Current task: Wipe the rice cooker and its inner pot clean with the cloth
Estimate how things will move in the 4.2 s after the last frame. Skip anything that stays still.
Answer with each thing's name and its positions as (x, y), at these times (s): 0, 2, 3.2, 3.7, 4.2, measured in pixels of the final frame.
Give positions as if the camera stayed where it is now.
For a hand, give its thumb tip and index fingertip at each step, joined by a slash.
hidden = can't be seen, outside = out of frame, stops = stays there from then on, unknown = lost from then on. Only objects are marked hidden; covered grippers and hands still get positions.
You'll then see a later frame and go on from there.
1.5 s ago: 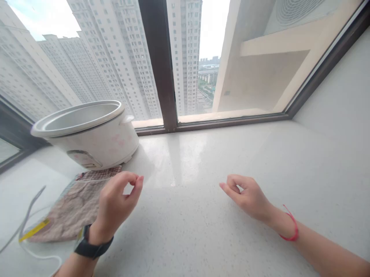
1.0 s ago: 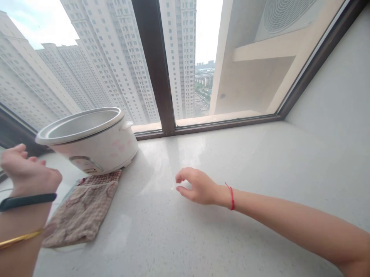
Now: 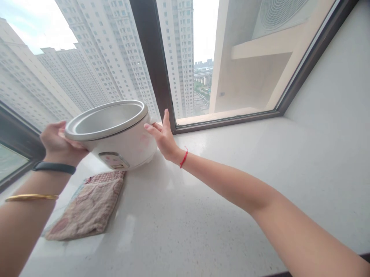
white rice cooker body: (116, 145) (194, 138) stops
metal inner pot: (107, 120) (180, 112) hidden hidden hidden
pink patterned cloth: (90, 206) (119, 197) (214, 181) (216, 174) (281, 182)
left hand: (69, 120)/(80, 120) (134, 192)/(121, 193) unknown
right hand: (143, 124)/(167, 112) (213, 186)/(205, 169) (214, 194)/(206, 178) (219, 181)/(211, 175) (259, 171)/(256, 166)

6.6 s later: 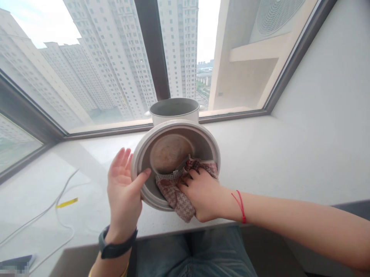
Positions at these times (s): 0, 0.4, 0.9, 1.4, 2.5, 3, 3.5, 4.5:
metal inner pot: (175, 160) (175, 158) (179, 156) (164, 165) (184, 159) (179, 166) (185, 165) (191, 173)
pink patterned cloth: (179, 189) (177, 189) (183, 183) (183, 188) (190, 189) (187, 195) (171, 185) hidden
left hand: (155, 170)/(134, 151) (161, 179)/(151, 173) (150, 169)/(140, 157) (137, 161)/(119, 147) (122, 181)/(137, 196) (148, 184)/(132, 175) (155, 178)/(134, 163) (158, 180)/(135, 164)
right hand: (194, 209)/(182, 188) (187, 209)/(178, 189) (192, 203)/(187, 190) (197, 201)/(189, 190) (201, 205)/(195, 197) (191, 229)/(192, 193) (165, 209)/(156, 186) unknown

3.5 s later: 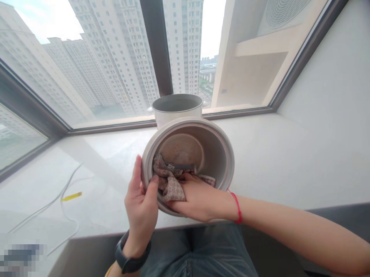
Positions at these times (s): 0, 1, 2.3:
metal inner pot: (187, 162) (193, 169) (204, 181)
pink patterned cloth: (172, 181) hidden (179, 135)
left hand: (156, 174)/(136, 158) (160, 176)/(137, 159) (167, 176)/(157, 157)

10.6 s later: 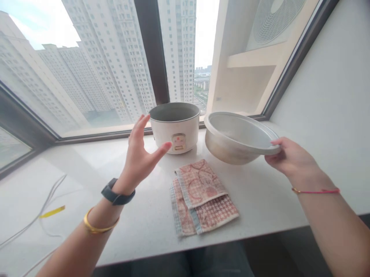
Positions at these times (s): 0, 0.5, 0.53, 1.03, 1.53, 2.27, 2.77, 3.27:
white rice cooker body: (175, 129) (176, 130) (175, 130) (167, 127) (150, 146) (169, 158) (166, 159) (168, 162)
metal inner pot: (238, 138) (242, 128) (241, 128) (246, 129) stops
pink patterned cloth: (202, 198) (202, 198) (202, 198) (202, 198) (206, 173) (157, 181) (182, 162) (193, 122)
left hand: (172, 144)/(153, 117) (161, 111)/(159, 112) unknown
right hand: (269, 144)/(273, 139) (255, 129)/(260, 128) (254, 129)/(259, 128) (215, 179)/(213, 170) (210, 184)/(203, 168) (152, 179)/(150, 180) (188, 172)/(183, 170) (189, 134)/(177, 137)

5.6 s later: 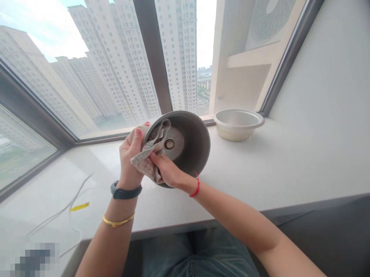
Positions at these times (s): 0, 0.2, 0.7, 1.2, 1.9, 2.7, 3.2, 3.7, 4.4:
white rice cooker body: (177, 148) (182, 149) (183, 150) (172, 147) (180, 150) (170, 148) (182, 147) (173, 143) (175, 141)
pink patterned cloth: hidden (163, 143) (168, 138) (185, 163) (194, 144) (192, 136) (172, 144) (191, 136) (207, 142)
left hand: (142, 127)/(149, 125) (149, 126)/(155, 125) (148, 128)/(155, 126) (132, 127)/(141, 127) (144, 125)/(152, 125) (137, 128)/(146, 127) (146, 127)/(154, 125) (136, 127)/(145, 128) (143, 130)/(145, 136)

